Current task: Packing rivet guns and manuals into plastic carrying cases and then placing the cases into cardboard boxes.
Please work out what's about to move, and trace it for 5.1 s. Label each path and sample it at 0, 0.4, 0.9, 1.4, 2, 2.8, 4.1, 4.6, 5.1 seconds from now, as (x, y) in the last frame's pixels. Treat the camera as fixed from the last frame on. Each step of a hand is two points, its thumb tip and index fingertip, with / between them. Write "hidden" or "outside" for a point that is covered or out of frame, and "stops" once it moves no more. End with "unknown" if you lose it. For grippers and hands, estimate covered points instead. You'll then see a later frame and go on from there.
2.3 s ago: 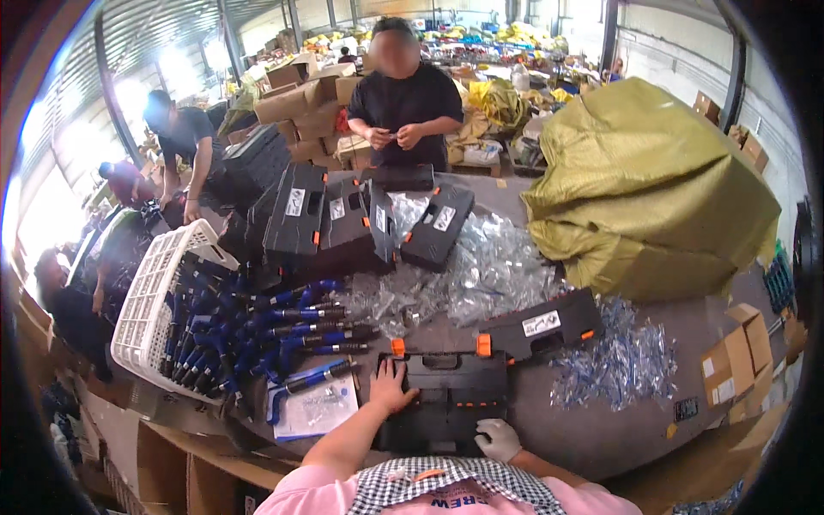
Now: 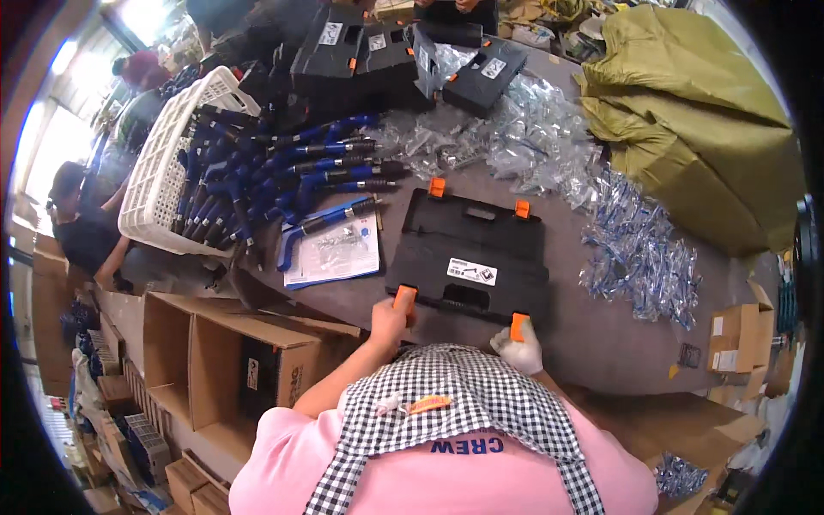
black plastic carrying case with orange latches: (466, 277) (480, 259) (479, 262) (472, 260) stops
blue and black rivet gun: (322, 223) (322, 223) (322, 223) (321, 213) (482, 263) (467, 275) stops
small clear bag of metal parts: hidden hidden hidden hidden hidden (423, 155) (423, 294) stops
left hand: (408, 290)/(410, 309) (450, 225)/(438, 192) (417, 253)/(399, 248) (345, 209)/(347, 198) (397, 242)/(391, 227) (414, 179)/(422, 167) (373, 260)/(362, 251) (368, 266)/(360, 252) (360, 284)/(358, 262)
right hand: (522, 317)/(507, 329) (486, 334)/(490, 311) (488, 335)/(486, 312) (484, 313)/(485, 293) (529, 284)/(524, 265) (543, 282)/(558, 269) (493, 305)/(489, 288) (501, 305)/(495, 284) (496, 315)/(500, 287)

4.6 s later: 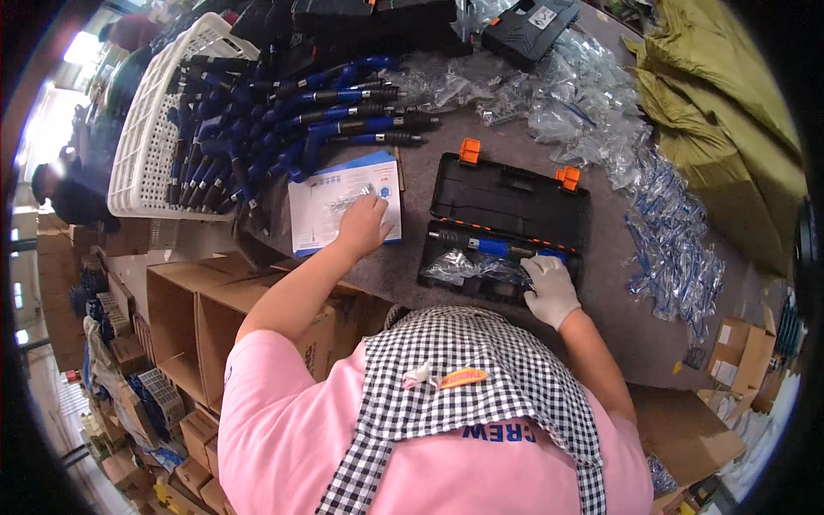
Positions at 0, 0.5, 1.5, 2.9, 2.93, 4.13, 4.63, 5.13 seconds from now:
black plastic carrying case with orange latches: (505, 229) (505, 229) (505, 229) (497, 237) (497, 237) (505, 259) (504, 273) (500, 270)
white and blue paper manual: (341, 206) (343, 206) (356, 172) (509, 226) (509, 226) hidden hidden hidden
small clear bag of metal parts: (345, 200) (345, 200) (327, 158) stops
left hand: (390, 227)/(381, 212) (379, 245)/(378, 221) (358, 184)/(351, 181) (460, 148)/(448, 150) (456, 145)/(445, 150) (426, 279)/(436, 262) (439, 314)/(453, 265) (430, 308)/(466, 258)
right hand: (532, 287)/(528, 264) (525, 297)/(533, 267) (521, 268)/(528, 247) (526, 270)/(524, 264) (528, 270)/(525, 264) (518, 259)/(530, 237) (538, 315)/(554, 266) (543, 312)/(545, 270)

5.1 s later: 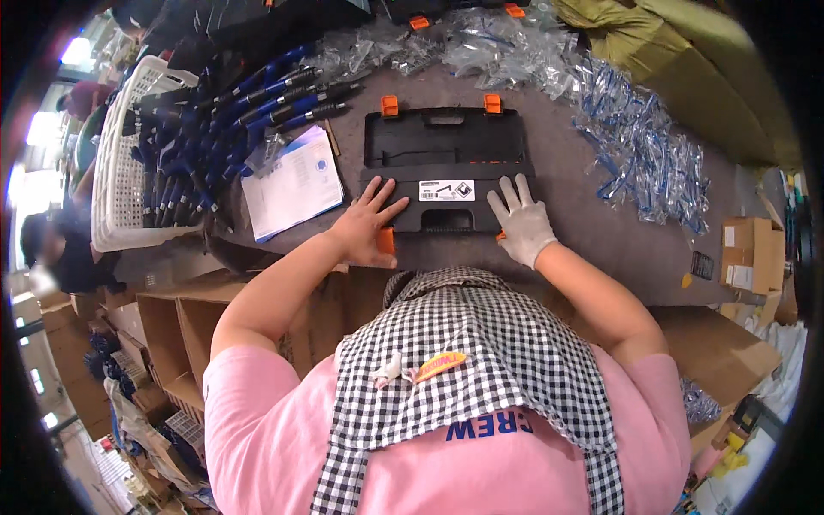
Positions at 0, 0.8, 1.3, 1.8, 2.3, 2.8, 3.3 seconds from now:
black plastic carrying case with orange latches: (444, 202) (449, 202) (456, 191) (446, 173) (443, 160) (448, 162) (441, 179)
left hand: (386, 260)/(407, 199) (456, 245)/(466, 221) (441, 204)/(458, 159) (388, 195)/(390, 153) (383, 177)/(380, 150) (483, 179)/(476, 116) (495, 202)/(514, 160)
right hand: (507, 238)/(495, 193) (509, 242)/(496, 194) (524, 205)/(512, 168) (522, 185)/(514, 152) (515, 161)/(510, 138) (517, 174)/(511, 134) (515, 196)/(519, 173)

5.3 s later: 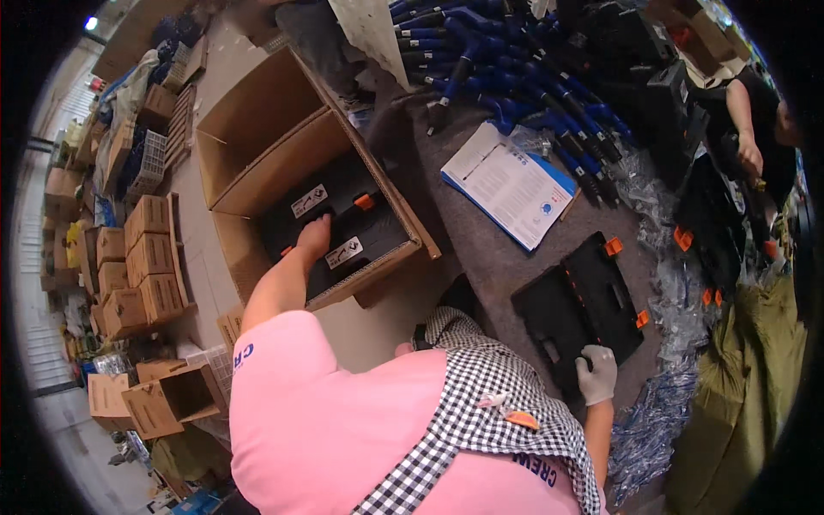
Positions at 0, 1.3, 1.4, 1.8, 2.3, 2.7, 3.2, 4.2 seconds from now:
blue and black rivet gun: (569, 145) (569, 145) (569, 145) (569, 145) (562, 146) (617, 215) (612, 333) (566, 323)
left hand: (326, 231)/(326, 222) (512, 291)/(517, 273) (531, 281)/(535, 265) (572, 187)/(577, 181) (573, 193)/(586, 172) (614, 240)/(625, 241) (624, 286)/(620, 278) (529, 283)/(552, 281)
right hand: (583, 359)/(586, 352) (564, 350)/(583, 333) (547, 357)/(565, 340) (533, 365)/(549, 355) (549, 362)/(557, 356) (578, 366)/(611, 353) (596, 358)/(611, 339) (574, 354)/(598, 341)

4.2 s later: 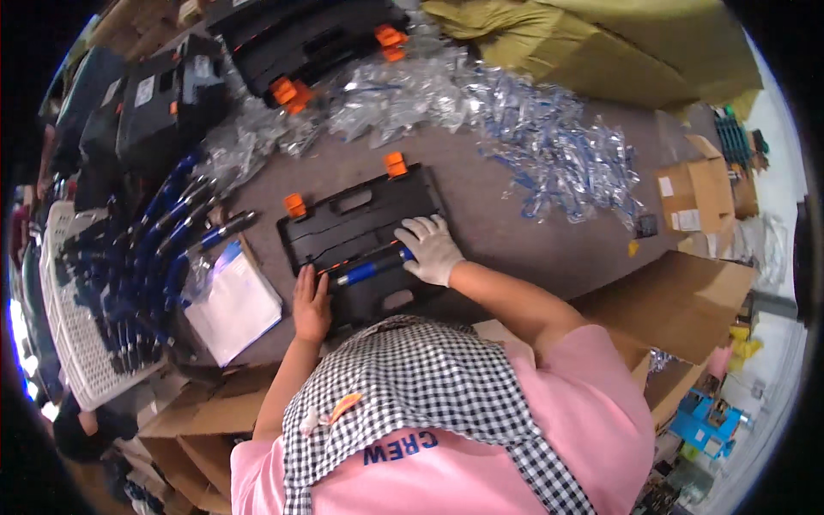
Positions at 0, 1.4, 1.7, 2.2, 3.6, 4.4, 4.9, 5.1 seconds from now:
white and blue paper manual: (233, 306) (233, 306) (233, 306) (233, 306) (315, 258) (370, 244) stops
small clear bag of metal parts: hidden (350, 287) (344, 285) (335, 298) hidden hidden (338, 313) (338, 313)
clear bag with blue accessory: hidden (433, 252) (390, 282) (382, 292) (363, 308) stops
left hand: (326, 298)/(325, 276) (338, 314)/(337, 308) (360, 311)/(350, 299) (389, 288)/(376, 276) (353, 279)/(347, 275) (371, 256)/(359, 229) (296, 210)/(277, 204) (298, 217)/(285, 208)
right hand: (411, 261)/(404, 229) (433, 241)/(427, 235) (411, 251)/(403, 249) (416, 264)/(411, 259) (367, 233)/(371, 230) (416, 231)/(423, 204) (395, 269)/(391, 262) (390, 276)/(382, 259)

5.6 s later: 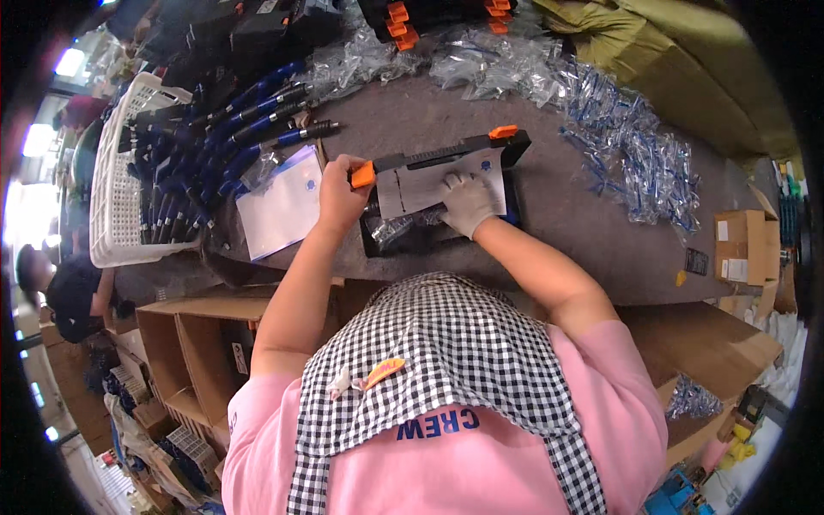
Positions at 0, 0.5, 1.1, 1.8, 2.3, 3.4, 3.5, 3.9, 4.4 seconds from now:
black plastic carrying case with orange latches: (440, 196) (445, 205) (441, 211) (442, 209) (443, 211) (236, 372) (239, 369) (288, 354) (275, 381)
open cardboard box: (232, 350) (232, 350) (232, 350) (232, 350) (232, 350) (232, 350) (232, 350) (232, 350) (255, 376)
left hand: (371, 180)/(360, 165) (372, 199)/(367, 181) (402, 279)/(389, 231) (395, 260)/(405, 216) (411, 257)/(414, 220) (254, 375)/(255, 380) (262, 373)/(261, 377) (310, 350)/(312, 347) (268, 421)/(275, 421)
right hand: (443, 213)/(445, 190) (431, 217)/(432, 198) (516, 259)/(519, 235) (505, 231)/(482, 198) (507, 233)/(490, 195) (260, 338)/(250, 303) (251, 340)/(240, 308) (229, 329)/(212, 312) (240, 282)/(246, 271)

